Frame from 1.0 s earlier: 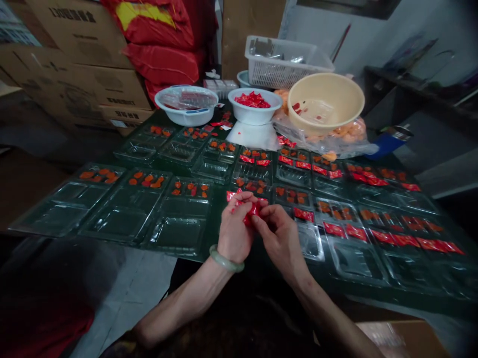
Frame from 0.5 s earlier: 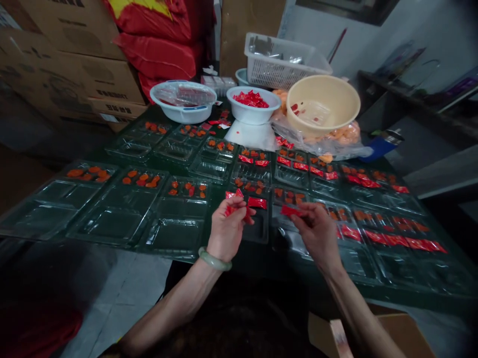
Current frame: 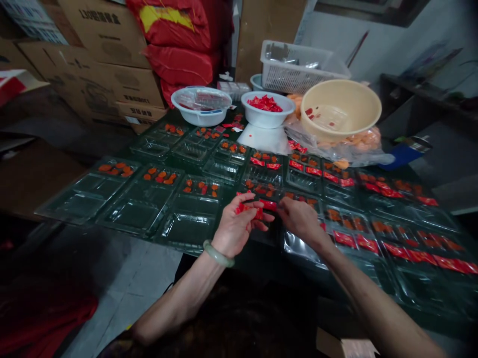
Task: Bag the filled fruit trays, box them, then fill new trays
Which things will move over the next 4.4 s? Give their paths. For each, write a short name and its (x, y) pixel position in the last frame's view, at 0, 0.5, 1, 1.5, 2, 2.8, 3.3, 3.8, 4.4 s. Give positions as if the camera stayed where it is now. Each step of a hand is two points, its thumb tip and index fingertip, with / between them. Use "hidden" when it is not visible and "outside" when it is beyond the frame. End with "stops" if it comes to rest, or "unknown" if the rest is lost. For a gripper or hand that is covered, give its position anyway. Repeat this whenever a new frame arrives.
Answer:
bunch of small red packets: (249, 210) (228, 211) (227, 207) (229, 203) (221, 202) (190, 205) (200, 188) (206, 157) (221, 145)
small red packet: hidden hidden hidden hidden hidden (239, 150) (233, 157) stops
left hand: (261, 208)/(256, 197) (240, 207)/(236, 198) (240, 199)/(236, 196) (242, 199)/(238, 193) (233, 197)/(230, 189) (189, 179)/(201, 186) unknown
right hand: (283, 209)/(281, 209) (268, 207)/(271, 207) (273, 202)/(271, 206) (277, 206)/(267, 200) (250, 201)/(243, 201) (241, 155)/(239, 158) (198, 193)/(198, 187) (224, 184)/(217, 176) (237, 162)/(238, 160)

